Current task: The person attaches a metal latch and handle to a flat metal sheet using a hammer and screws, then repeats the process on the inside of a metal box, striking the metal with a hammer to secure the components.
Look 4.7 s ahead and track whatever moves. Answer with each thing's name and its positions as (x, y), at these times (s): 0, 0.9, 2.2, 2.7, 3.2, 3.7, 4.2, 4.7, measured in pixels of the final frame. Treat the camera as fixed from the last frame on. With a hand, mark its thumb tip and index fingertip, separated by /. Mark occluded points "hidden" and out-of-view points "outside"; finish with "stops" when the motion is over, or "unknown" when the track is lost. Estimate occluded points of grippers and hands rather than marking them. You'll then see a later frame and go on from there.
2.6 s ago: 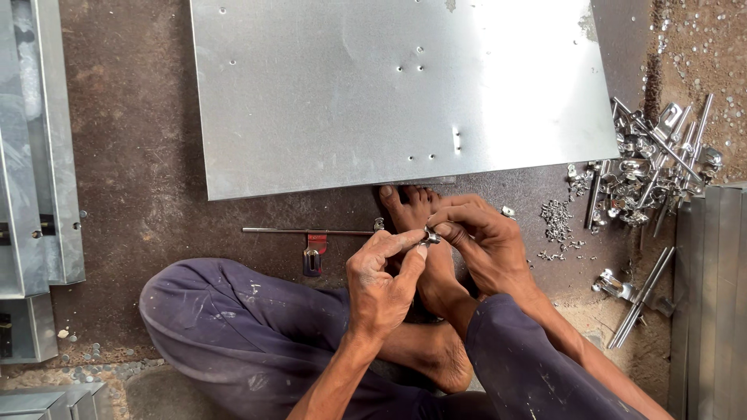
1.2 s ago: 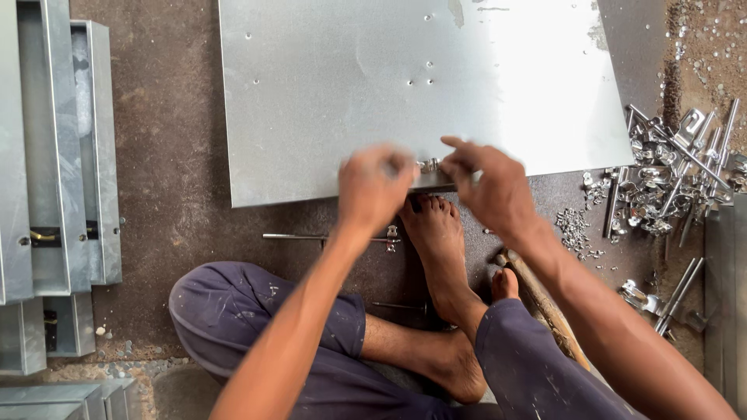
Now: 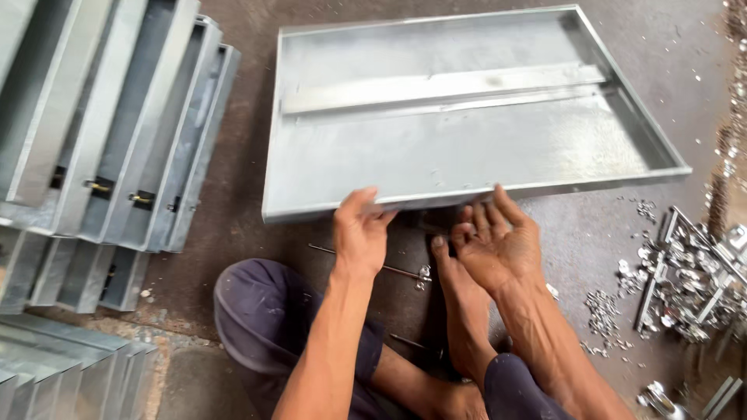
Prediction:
galvanized sheet metal door panel: (455, 111) (437, 70) (413, 136) (420, 134) (417, 137) (426, 129) (449, 125) (467, 132)
wooden-handled hammer: (568, 361) (568, 361) (561, 344) (532, 282) (602, 197) (501, 251) (575, 159) (512, 250)
rectangular steel anvil block: (435, 222) (461, 186) hidden hidden hidden hidden (458, 230) (458, 230)
left hand: (370, 187)/(376, 185) (430, 142)/(432, 148) (420, 229)/(413, 213) (424, 230)/(418, 218) (425, 226)/(414, 202) (429, 233)/(420, 205) (435, 213)/(428, 219) (436, 223)/(415, 194)
right hand: (499, 191)/(489, 200) (442, 209)/(480, 158) (564, 362)/(586, 351) (547, 342)/(539, 325) (536, 288)/(527, 300) (521, 290)/(520, 303) (529, 218)/(548, 224) (530, 303)/(527, 321)

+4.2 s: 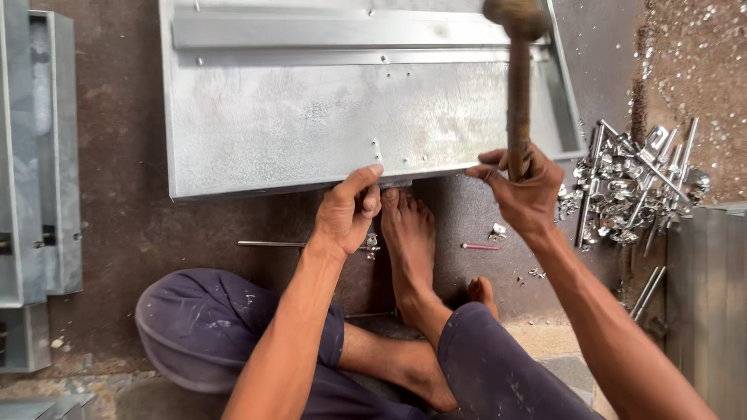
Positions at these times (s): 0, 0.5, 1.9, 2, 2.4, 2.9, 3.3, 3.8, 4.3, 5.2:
galvanized sheet metal door panel: (364, 58) (389, 65) (462, 77) (462, 77) (462, 77) (462, 77) (462, 77) (462, 77) (462, 77) outside
wooden-handled hammer: (518, 87) (459, 197) (577, 233) (573, 229) (620, 210) stops
small steel latch staple bracket: (498, 231) (498, 231) (498, 231) (500, 231) (476, 220) (447, 206) (452, 202) (452, 210) (447, 224) (485, 29)
left hand: (373, 168)/(367, 177) (376, 180)/(350, 148) (455, 197)/(448, 207) (506, 241)/(509, 228) (475, 229)/(478, 221) (453, 218)/(452, 196) (456, 213)/(453, 201) (451, 226)/(452, 219) (442, 234)/(446, 223) outside
right hand: (475, 161)/(495, 165) (482, 251)/(481, 267) (551, 268)/(563, 262) (550, 256)/(553, 249) (543, 223)/(546, 217) (569, 210)/(570, 212) (568, 205)/(569, 201) (469, 227)/(469, 219) (457, 237)/(460, 224) (515, 65)/(516, 41)

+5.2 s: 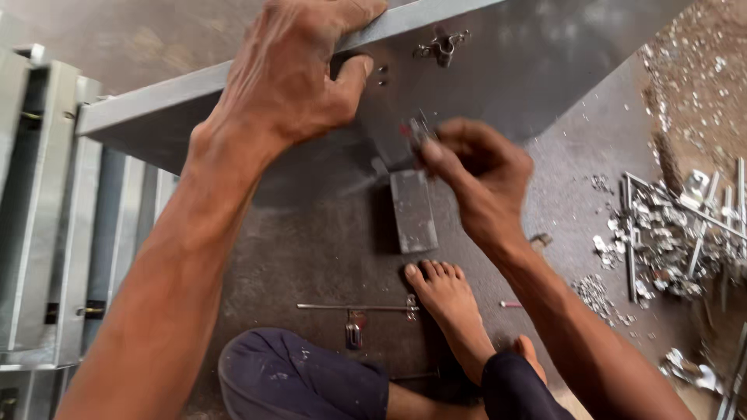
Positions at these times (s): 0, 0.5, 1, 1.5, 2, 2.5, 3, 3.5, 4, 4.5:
galvanized sheet metal door panel: (385, 99) (388, 82) (400, 74) (305, 160) (388, 171) (414, 149) (407, 129) (398, 153) (408, 151) (414, 151)
wooden-handled hammer: (539, 243) (539, 243) (539, 243) (539, 243) (539, 243) (539, 243) (539, 243) (539, 243) (530, 263) (519, 285)
small steel latch staple bracket: (417, 128) (376, 67) (380, 80) (385, 147) hidden hidden hidden hidden hidden hidden
left hand: (358, 61)/(373, 8) (372, 60)/outside (373, 68)/(369, 6) (385, 111)/(406, 77) (400, 240)/(393, 226) (399, 253)/(400, 247) (395, 214)/(398, 213) (408, 264)/(414, 249) (404, 266)/(402, 259) (408, 273)/(405, 266)
right hand: (432, 150)/(434, 133) (379, 80)/(386, 70) (391, 94)/(399, 82) (423, 153)/(414, 137) (466, 224)/(457, 235) (452, 243)/(456, 246) (443, 207)/(450, 214) (488, 243)/(509, 243) (569, 304)/(590, 283) (576, 354)/(576, 321)

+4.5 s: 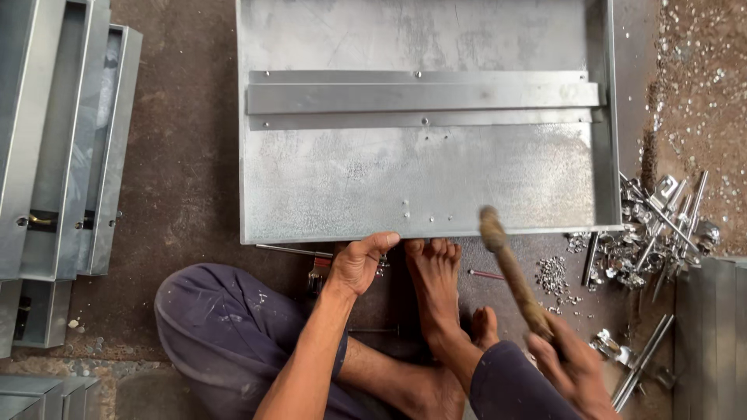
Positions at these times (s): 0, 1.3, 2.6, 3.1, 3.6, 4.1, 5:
galvanized sheet metal door panel: (426, 105) (426, 110) (436, 79) (445, 106) (431, 86) (424, 80) (426, 65)
wooden-handled hammer: (519, 286) (528, 294) (561, 276) (561, 276) (521, 230) (484, 253) (643, 290)
left hand: (390, 239)/(386, 230) (389, 233)/(391, 221) (358, 202)/(393, 189) (287, 155)/(243, 144) (294, 144)/(261, 166) (305, 166)/(275, 170) (296, 160)/(270, 166)
right hand: (533, 342)/(537, 311) (544, 330)/(553, 337) (458, 204)/(456, 190) (457, 226)/(453, 210) (532, 260)/(548, 246) (516, 310)/(518, 294) (501, 274)/(498, 287)

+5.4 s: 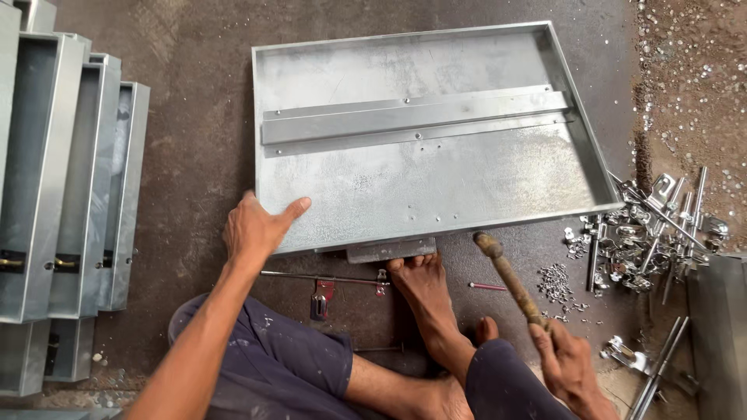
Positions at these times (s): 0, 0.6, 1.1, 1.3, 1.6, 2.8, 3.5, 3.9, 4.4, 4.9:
galvanized sheet metal door panel: (420, 128) (399, 38) (459, 98) (448, 108) (471, 124) (463, 125) stops
wooden-handled hammer: (514, 286) (575, 236) stops
steel sliding bolt rod with hasp: (324, 280) (324, 280) (324, 280) (317, 266) (303, 268) (341, 218) (425, 136) (406, 133) (406, 121) (404, 125)
left hand: (310, 207)/(258, 206) (303, 33)/outside (315, 233)/(307, 217) (375, 293)/(379, 275) (345, 276)/(350, 259) (339, 222)/(339, 221) (489, 152)/(488, 156) (432, 135)/(439, 138) (433, 134)/(431, 127) (426, 134)/(427, 129)
right hand: (534, 327)/(542, 342) (485, 289)/(484, 277) (494, 243)/(474, 229) (508, 239)/(490, 227) (507, 265)/(493, 260) (578, 163)/(577, 162) (561, 170)/(563, 170) (578, 153)/(581, 154) (448, 114)/(441, 118) (441, 120)/(434, 126)

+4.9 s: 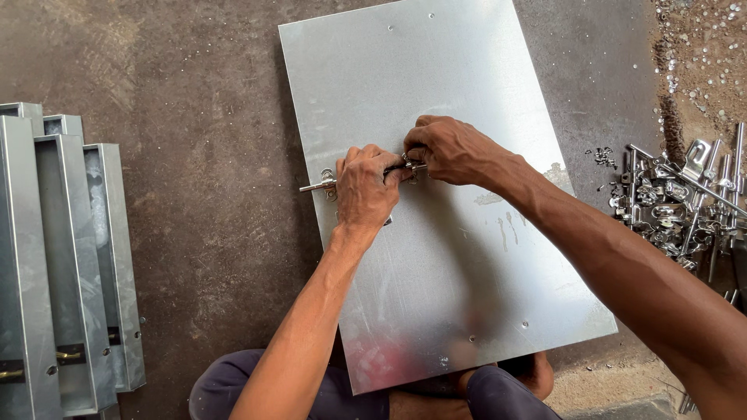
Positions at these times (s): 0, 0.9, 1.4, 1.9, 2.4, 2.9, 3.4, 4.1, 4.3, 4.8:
galvanized sheet metal door panel: (438, 192) (438, 192) (428, 207) (422, 242) (675, 280) (378, 207) (391, 212) (367, 128) (356, 149) (333, 158)
wooden-handled hammer: (585, 296) (585, 296) (585, 296) (585, 296) (585, 296) (585, 296) (585, 296) (585, 296) (571, 283) (598, 294)
steel sliding bolt rod with hasp: (373, 176) (377, 174) (381, 182) (388, 165) (418, 242) (444, 311) (458, 302) (400, 210) (408, 272) (415, 284)
left hand: (402, 171)/(403, 165) (393, 175)/(405, 159) (332, 255)/(309, 235) (354, 305)/(337, 214) outside (413, 381)/(414, 384) (393, 231)/(390, 229) (359, 160)/(356, 157) (358, 195)/(355, 191) (363, 216)/(359, 209)
right hand: (416, 154)/(411, 158) (427, 173)/(431, 158) (424, 179)/(435, 153) (431, 171)/(424, 152) (561, 165)/(568, 123) (446, 235)/(458, 209) (441, 263)/(460, 234) (415, 216)/(438, 179) (499, 247)/(520, 218) (627, 314)/(634, 318)

